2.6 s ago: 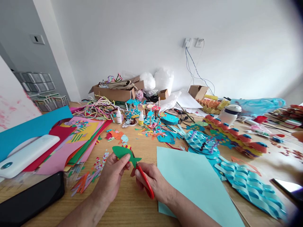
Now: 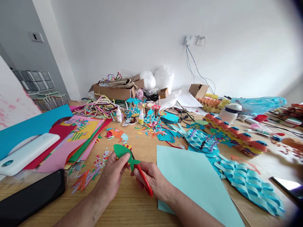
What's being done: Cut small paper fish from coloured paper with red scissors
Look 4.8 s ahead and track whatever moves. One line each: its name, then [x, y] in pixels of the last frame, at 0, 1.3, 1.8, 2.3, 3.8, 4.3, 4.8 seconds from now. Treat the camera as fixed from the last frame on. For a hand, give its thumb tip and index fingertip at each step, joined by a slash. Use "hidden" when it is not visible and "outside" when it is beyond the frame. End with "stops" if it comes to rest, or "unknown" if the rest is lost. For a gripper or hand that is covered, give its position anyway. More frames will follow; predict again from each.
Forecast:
green paper fish: [125, 153] [125, 155] [126, 155] [125, 156] [125, 157] [126, 158] [127, 160]
right hand: [132, 170]/[138, 182] [133, 169]/[139, 181] [133, 168]/[140, 181] [133, 171]/[140, 181] [132, 172]/[138, 182] [133, 171]/[140, 182] [132, 170]/[144, 181]

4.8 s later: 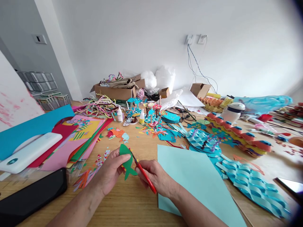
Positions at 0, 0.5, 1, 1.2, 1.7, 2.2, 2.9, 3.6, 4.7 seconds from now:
green paper fish: [127, 159] [127, 158] [127, 159] [127, 160] [126, 159] [126, 160] [124, 155] [128, 157] [134, 162]
red scissors: [143, 170] [142, 170] [142, 170] [142, 170] [142, 170] [142, 170] [144, 167] [143, 171] [150, 159]
left hand: [132, 156]/[129, 157] [130, 152]/[127, 154] [131, 153]/[127, 157] [131, 153]/[127, 156] [130, 152]/[127, 157] [130, 153]/[127, 158] [127, 148]/[123, 152] [132, 153]/[128, 154] [138, 159]/[135, 162]
right hand: [133, 169]/[144, 180] [133, 167]/[144, 178] [132, 169]/[144, 180] [133, 169]/[144, 180] [133, 169]/[141, 180] [133, 170]/[141, 180] [136, 163]/[134, 175] [133, 168]/[139, 181] [139, 166]/[143, 161]

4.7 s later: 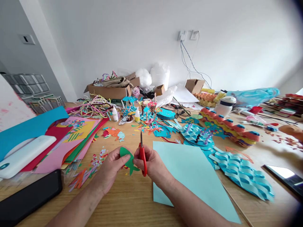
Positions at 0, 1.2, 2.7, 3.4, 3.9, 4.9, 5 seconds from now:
green paper fish: [128, 158] [121, 156] [121, 156] [120, 156] [121, 156] [130, 152] [132, 153]
red scissors: [143, 154] [137, 165] [137, 166] [137, 165] [137, 166] [145, 149] [145, 150]
left hand: [131, 156]/[129, 159] [125, 150]/[123, 151] [126, 150]/[122, 152] [125, 150]/[123, 152] [126, 150]/[122, 152] [130, 153]/[128, 151] [131, 155]/[130, 154]
right hand: [132, 162]/[137, 157] [131, 167]/[137, 175] [130, 166]/[139, 173] [130, 165]/[140, 173] [131, 165]/[141, 172] [132, 159]/[138, 151] [133, 159]/[140, 150]

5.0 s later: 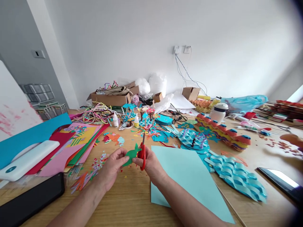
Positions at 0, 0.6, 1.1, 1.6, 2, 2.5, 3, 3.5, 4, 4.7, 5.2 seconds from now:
green paper fish: [131, 155] [127, 153] [127, 155] [117, 144] [120, 144] [120, 148] stops
red scissors: [143, 152] [142, 153] [140, 155] [137, 163] [136, 165] stops
left hand: [131, 157]/[129, 156] [132, 155]/[131, 154] [133, 156]/[132, 157] [123, 146]/[121, 145] [126, 144]/[124, 142] [126, 148]/[124, 148] [127, 150]/[125, 150] stops
right hand: [132, 160]/[138, 152] [130, 160]/[138, 155] [128, 163]/[135, 156] [132, 161]/[137, 169] [129, 161]/[132, 172] [128, 162]/[131, 174] stops

